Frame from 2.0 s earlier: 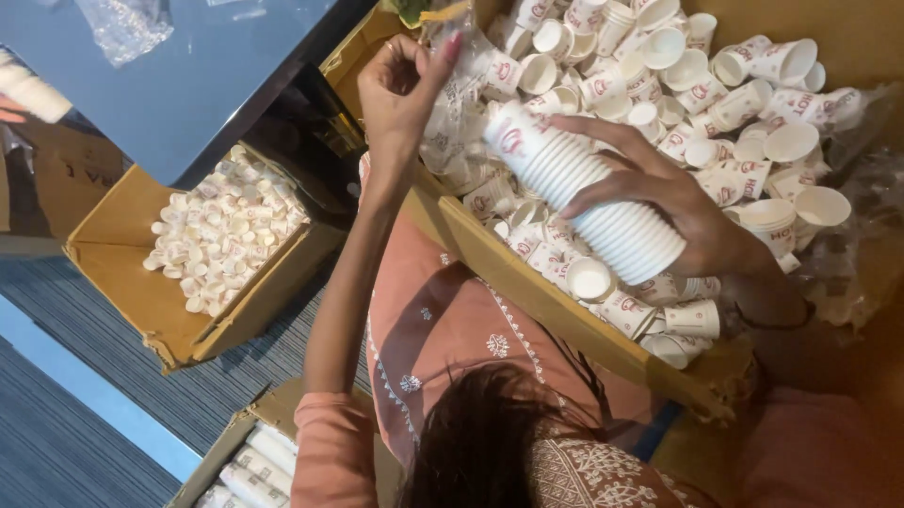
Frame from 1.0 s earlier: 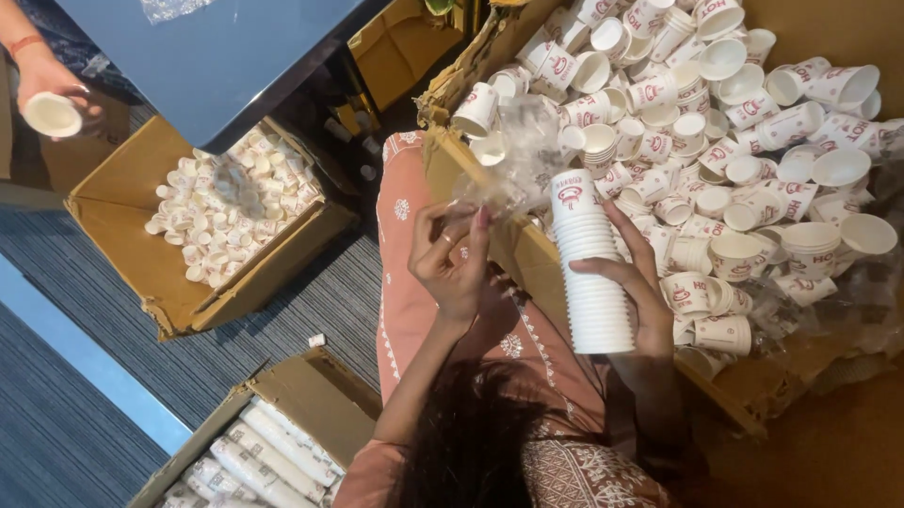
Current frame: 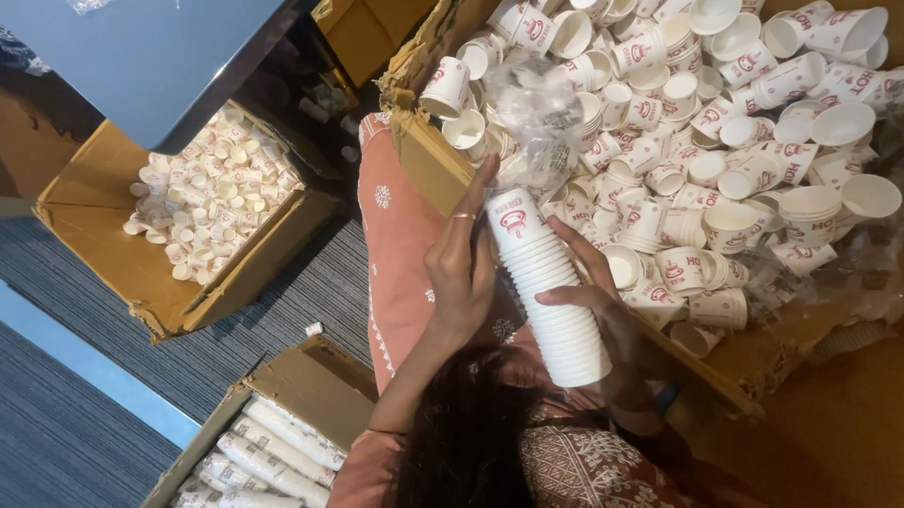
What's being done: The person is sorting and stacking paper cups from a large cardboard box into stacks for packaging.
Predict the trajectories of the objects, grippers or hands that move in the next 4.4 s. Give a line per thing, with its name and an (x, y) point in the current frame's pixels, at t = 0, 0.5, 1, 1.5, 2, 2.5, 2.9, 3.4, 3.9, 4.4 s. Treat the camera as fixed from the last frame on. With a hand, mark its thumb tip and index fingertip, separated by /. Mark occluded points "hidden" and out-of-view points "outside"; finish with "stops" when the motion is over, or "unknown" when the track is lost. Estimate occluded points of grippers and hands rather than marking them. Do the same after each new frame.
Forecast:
stack of paper cups: (547, 288) (547, 278) (591, 284) (598, 248) (687, 222) (598, 222) (564, 165) (566, 144) (503, 141) (141, 66)
clear plastic sleeve: (534, 120) (512, 122) (521, 135) (599, 128) (687, 126) (571, 189) (564, 165) (572, 154) (502, 142) (133, 58)
left hand: (487, 222)/(485, 167) (501, 240)/(507, 211) (515, 283)/(526, 258) (599, 291)/(618, 260) (660, 259)/(676, 245) (603, 225)/(601, 204) (610, 244)/(608, 220) (575, 193)/(576, 130) (458, 182)/(482, 152) (147, 141)/(161, 113)
right hand: (541, 339)/(538, 297) (517, 336)/(533, 281) (568, 305)/(584, 266) (587, 297)/(623, 265) (682, 272)/(706, 230) (630, 255)/(630, 176) (572, 208)/(577, 127) (603, 184)/(589, 135) (588, 218)/(580, 160) (565, 269)/(527, 230)

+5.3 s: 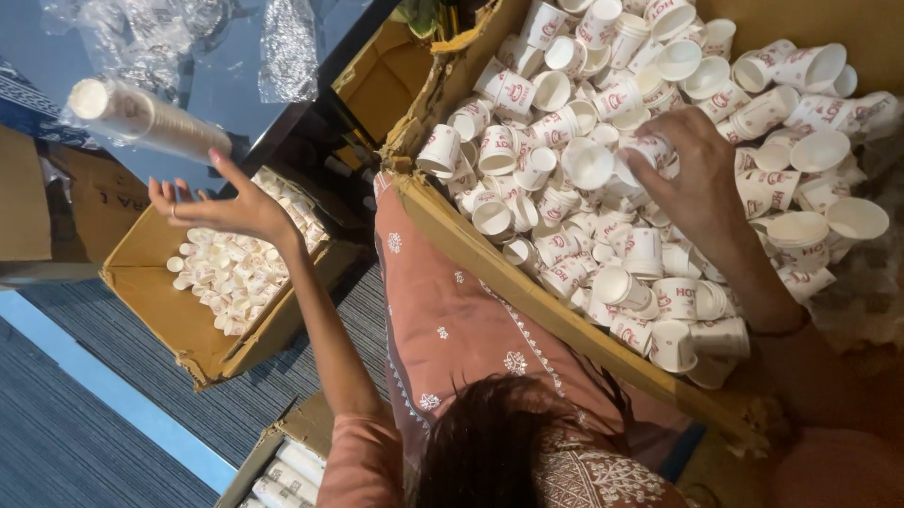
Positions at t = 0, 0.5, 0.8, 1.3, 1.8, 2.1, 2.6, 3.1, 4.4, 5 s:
stack of paper cups: hidden hidden (539, 176) (538, 180) (550, 189) (565, 192) (561, 181) (575, 185) (570, 199) (567, 198)
white printed paper cup: hidden hidden hidden (619, 113) (571, 176) hidden hidden hidden hidden hidden
left hand: (239, 152)/(163, 175) (615, 218)/(623, 165) (570, 179)/(545, 154) (569, 187)/(535, 143) (570, 212)/(547, 158) (577, 211)/(549, 163) (578, 185)/(564, 144) (593, 196)/(563, 124) (565, 224)/(576, 132) (579, 229)/(562, 166)
right hand: (627, 158)/(641, 138) (602, 158)/(596, 169) (585, 159)/(585, 152) (621, 127)/(625, 121) (582, 205)/(585, 186) (600, 185)/(590, 166) (607, 175)/(617, 154) (621, 170)/(610, 173) (635, 181)/(602, 186) (641, 197)/(661, 167)

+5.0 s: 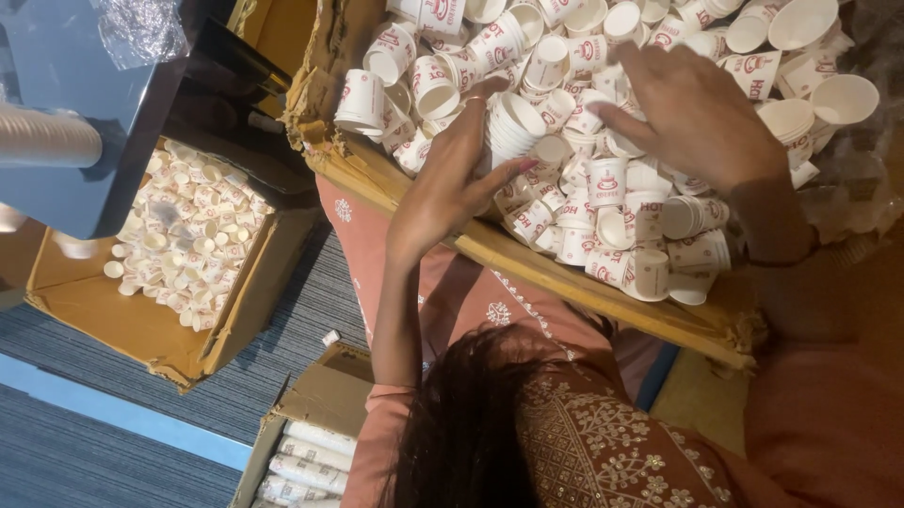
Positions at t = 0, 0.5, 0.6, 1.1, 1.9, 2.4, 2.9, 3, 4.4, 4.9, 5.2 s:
stack of paper cups: (514, 130) (521, 133) (520, 135) (515, 104) (520, 144) (476, 102) (497, 123) (504, 124) (485, 95) (514, 112) (513, 115)
white printed paper cup: hidden (623, 64) (586, 66) hidden hidden hidden hidden hidden hidden hidden hidden
white printed paper cup: hidden hidden hidden hidden hidden hidden (537, 50) (518, 93) hidden hidden hidden
left hand: (533, 164)/(503, 92) (542, 171)/(511, 116) (539, 173)/(509, 108) (521, 139)/(501, 51) (535, 180)/(540, 74) (500, 95)/(467, 28) (537, 135)/(473, 23) (539, 148)/(497, 23) (510, 104)/(467, 27) (545, 138)/(507, 35) (539, 143)/(507, 50)
right hand: (599, 113)/(618, 72) (611, 83)/(647, 44) (607, 75)/(620, 35) (606, 194)/(622, 170) (551, 138)/(540, 133) (544, 177)/(531, 127) (575, 62)/(544, 66) (542, 113)/(515, 95) (537, 126)/(520, 121) (660, 9)/(633, 7) (563, 60)/(549, 52)

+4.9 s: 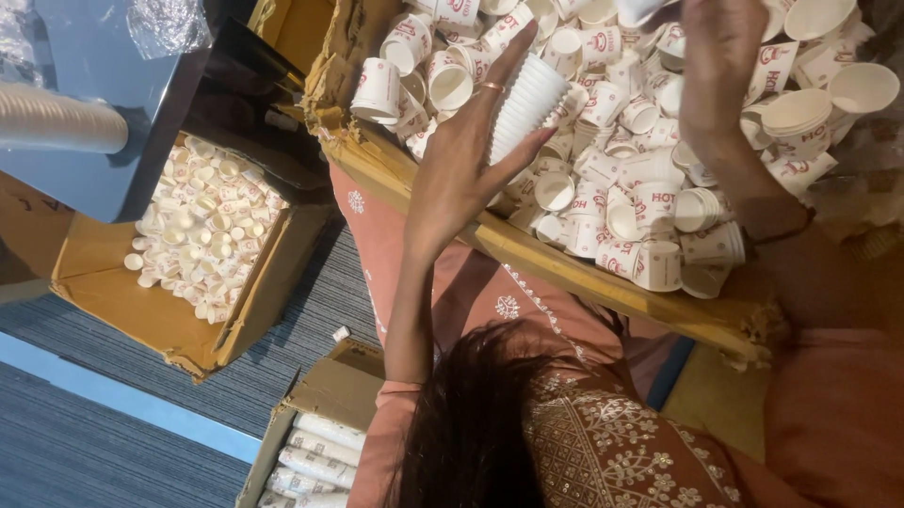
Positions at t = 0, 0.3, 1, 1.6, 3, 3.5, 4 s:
stack of paper cups: (527, 110) (525, 114) (526, 110) (514, 92) (528, 88) (523, 80) (517, 91)
left hand: (558, 136)/(520, 33) (552, 141)/(520, 48) (551, 136)/(492, 36) (535, 123)/(479, 31) (535, 151)/(461, 23) (528, 136)/(466, 27) (529, 118)/(493, 51)
right hand: (676, 6)/(649, 4) (576, 58)/(563, 50) (622, 16)/outside outside outside (586, 36)/(541, 19) (536, 70)/(557, 14)

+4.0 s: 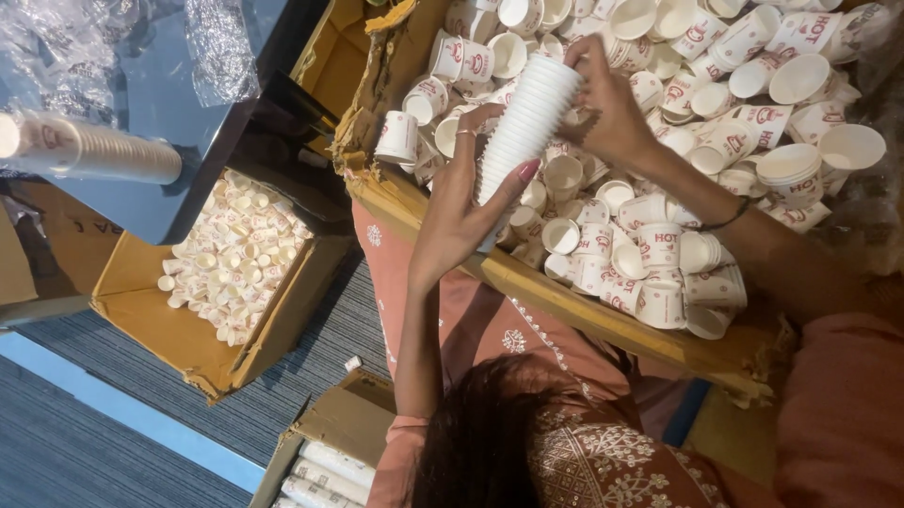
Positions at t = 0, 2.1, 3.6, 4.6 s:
stack of paper cups: (523, 138) (532, 203) (539, 75) (466, 59)
clear plastic sleeve: hidden hidden (342, 10) (466, 59)
right hand: (541, 118)/(560, 69) (589, 209)/(483, 143) (652, 103)/(597, 50) (583, 66)/(617, 33)

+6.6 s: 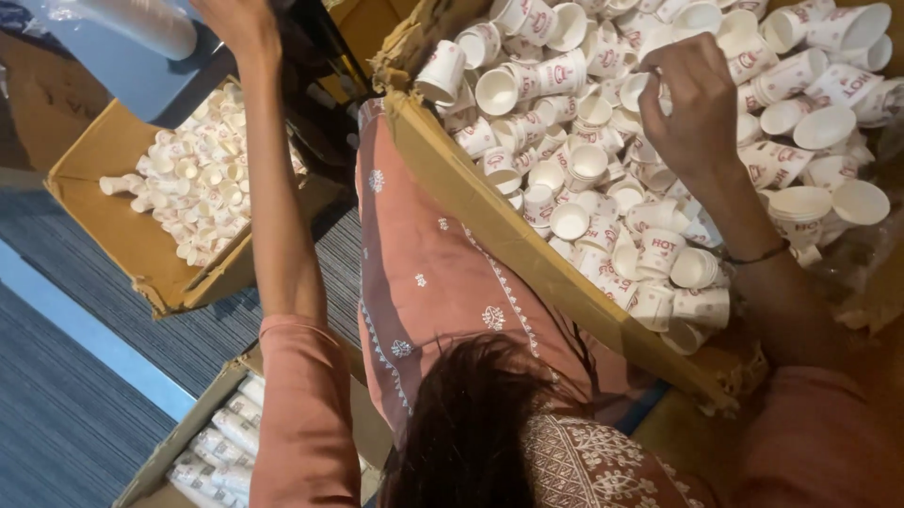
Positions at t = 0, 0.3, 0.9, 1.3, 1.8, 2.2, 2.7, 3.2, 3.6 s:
short stack of paper cups: hidden hidden (638, 145) (599, 163) (611, 147) (621, 166) (608, 159) (601, 147) (603, 168)
right hand: (664, 80)/(650, 74) (584, 179)/(603, 151) (671, 111)/(670, 97) (661, 126)/(693, 114) (646, 141)/(623, 87) unknown

